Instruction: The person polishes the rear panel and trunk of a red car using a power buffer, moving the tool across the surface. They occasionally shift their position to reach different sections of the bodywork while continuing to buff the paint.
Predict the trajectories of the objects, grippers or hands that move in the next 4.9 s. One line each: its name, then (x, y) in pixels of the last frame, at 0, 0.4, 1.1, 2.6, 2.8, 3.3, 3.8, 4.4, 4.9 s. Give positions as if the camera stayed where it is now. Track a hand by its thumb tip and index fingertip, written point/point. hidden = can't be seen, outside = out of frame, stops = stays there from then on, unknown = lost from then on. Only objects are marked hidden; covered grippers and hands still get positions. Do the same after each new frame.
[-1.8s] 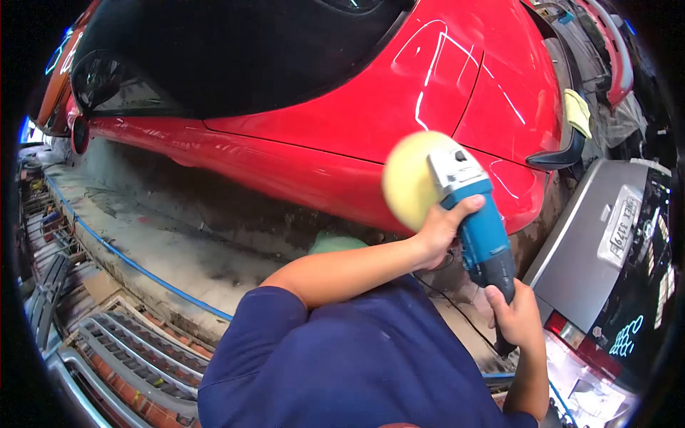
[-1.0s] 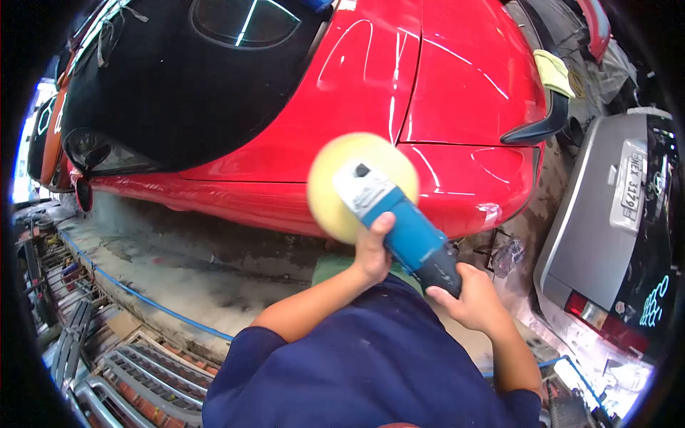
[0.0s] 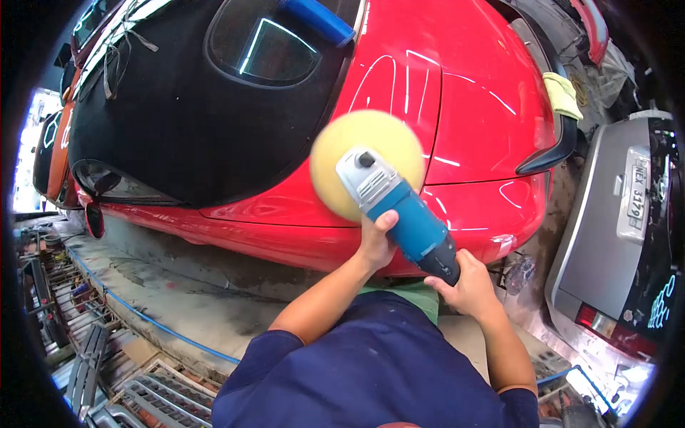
teal power buffer with yellow pad: (390, 199) (424, 112) (424, 14) outside (425, 13) (424, 16) (425, 12) (422, 12) (419, 64)
left hand: (394, 213)/(407, 190) (423, 109)/(436, 109) (420, 2)/(430, 11) outside (423, 3)/(431, 17) (417, 5)/(428, 16) (428, 2)/(429, 9) (425, 0)/(428, 10) (418, 50)/(419, 53)
right hand: (424, 283)/(451, 266) (467, 196)/(488, 191) (462, 55)/(494, 76) (457, 23)/(485, 41) (471, 53)/(498, 70) (471, 55)/(499, 72) (475, 48)/(494, 63) (472, 47)/(495, 62) (492, 128)/(507, 129)

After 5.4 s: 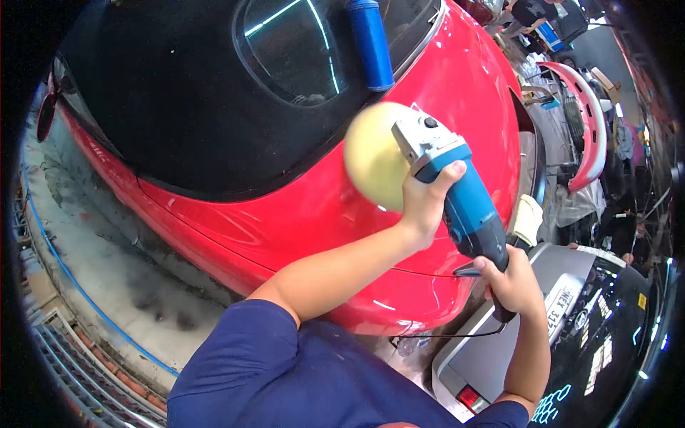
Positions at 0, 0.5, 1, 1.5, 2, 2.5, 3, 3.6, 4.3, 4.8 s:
teal power buffer with yellow pad: (445, 169) (461, 129) (465, 132) (376, 256) (467, 160) (472, 130) (441, 202) (406, 277) (499, 128) (471, 215)
left hand: (458, 165)/(453, 153) (475, 121)/(468, 120) (474, 125)/(468, 121) (387, 262)/(402, 255) (482, 160)/(476, 157) (494, 134)/(481, 128) (464, 211)/(452, 196) (426, 293)/(418, 274) (512, 126)/(492, 125) (486, 220)/(471, 211)
right hand: (474, 262)/(484, 265) (490, 207)/(499, 221) (494, 217)/(503, 229) (427, 339)/(455, 317) (489, 246)/(498, 241) (481, 196)/(475, 216) (438, 282)/(438, 290) (409, 341)/(424, 328) (499, 174)/(493, 193) (455, 283)/(451, 296)

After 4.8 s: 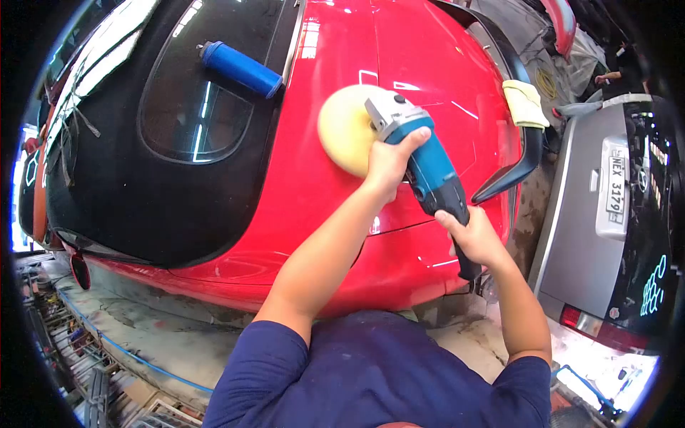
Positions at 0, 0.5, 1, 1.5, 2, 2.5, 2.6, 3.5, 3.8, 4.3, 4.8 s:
teal power buffer with yellow pad: (410, 137) (417, 234) (423, 187) (420, 67) (426, 76) (424, 138) (421, 116) (353, 22) (360, 36) (391, 57) (362, 28)
left hand: (426, 132)/(418, 132) (432, 239)/(425, 234) (430, 190)/(427, 184) (428, 59)/(424, 66) (434, 68)/(430, 74) (436, 135)/(431, 135) (432, 111)/(429, 115) (360, 10)/(360, 24) (368, 28)/(373, 40) (395, 46)/(403, 60) (358, 15)/(371, 23)
right hand: (436, 214)/(448, 229) (440, 314)/(451, 313) (452, 271)/(466, 265) (448, 123)/(461, 140) (455, 134)/(467, 152) (463, 217)/(473, 214) (457, 190)/(469, 193) (378, 57)/(397, 74) (397, 83)/(421, 101) (428, 111)/(450, 122) (395, 69)/(421, 82)

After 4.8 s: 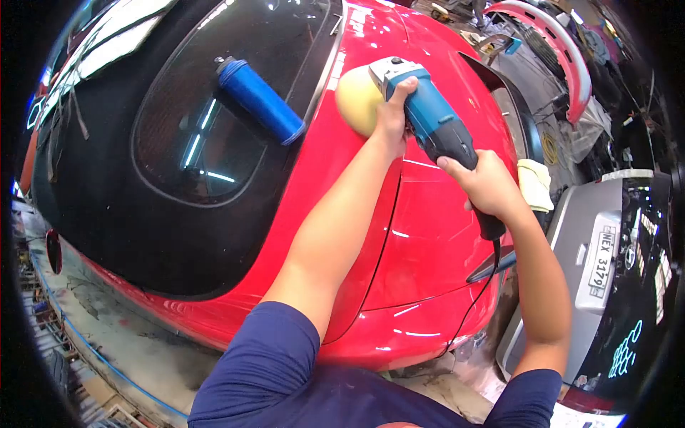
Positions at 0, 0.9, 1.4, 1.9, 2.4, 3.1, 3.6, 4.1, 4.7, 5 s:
teal power buffer with yellow pad: (413, 96) (426, 70) (417, 102) (425, 147) (415, 159) (380, 219) (369, 250) (419, 292) (347, 348) (405, 343)
left hand: (413, 79)/(419, 86) (425, 55)/(430, 67) (418, 91)/(422, 97) (429, 137)/(433, 143) (414, 147)/(428, 150) (383, 221)/(398, 209) (369, 261)/(386, 235) (428, 302)/(433, 277) (346, 367)/(362, 338) (408, 361)/(417, 332)
right hand: (441, 162)/(461, 178) (442, 117)/(461, 137) (443, 173)/(458, 186) (451, 235)/(468, 241) (441, 252)/(462, 254) (416, 316)/(442, 306) (406, 343)/(433, 329) (429, 369)/(449, 359) (389, 407)/(415, 389) (425, 402)/(441, 395)

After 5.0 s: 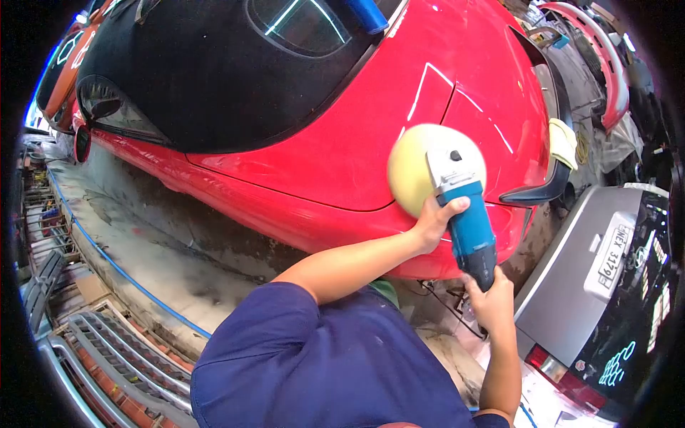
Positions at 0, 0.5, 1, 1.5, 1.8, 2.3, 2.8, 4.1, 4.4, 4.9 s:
teal power buffer with yellow pad: (458, 195) (374, 231) (462, 192) (501, 92) (499, 77) (409, 183) (440, 102) (458, 227) (495, 177) (516, 121)
left hand: (465, 198)/(468, 190) (377, 243)/(386, 228) (476, 197)/(472, 192) (513, 89)/(505, 86) (509, 73)/(502, 68) (428, 190)/(423, 180) (458, 95)/(455, 104) (480, 236)/(469, 233) (516, 183)/(504, 178) (525, 119)/(519, 126)
right hand: (468, 277)/(482, 276) (408, 303)/(431, 286) (477, 266)/(496, 259) (517, 153)/(525, 158) (512, 129)/(515, 142) (457, 254)/(469, 233) (493, 172)/(506, 162) (477, 297)/(488, 284) (516, 247)/(529, 241) (530, 180)/(536, 189)

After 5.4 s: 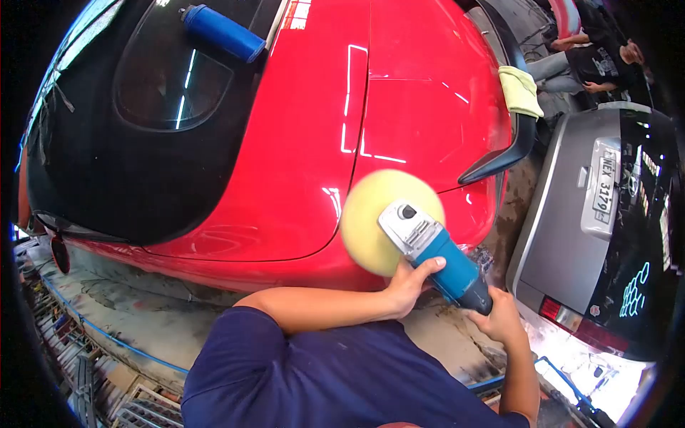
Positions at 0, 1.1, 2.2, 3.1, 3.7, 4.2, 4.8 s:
teal power buffer with yellow pad: (428, 248) (385, 320) (415, 292) (393, 318) (443, 299) (440, 306) (473, 278)
left hand: (440, 258)/(436, 243) (391, 321)/(399, 303) (407, 283)/(420, 258) (411, 344)/(407, 321) (453, 321)/(451, 295) (449, 325)/(446, 307) (474, 285)/(470, 271)
right hand: (462, 313)/(482, 298) (409, 376)/(432, 364) (453, 351)/(477, 336) (389, 361)/(400, 349) (416, 340)/(416, 328) (415, 346)/(414, 342) (447, 301)/(445, 306)

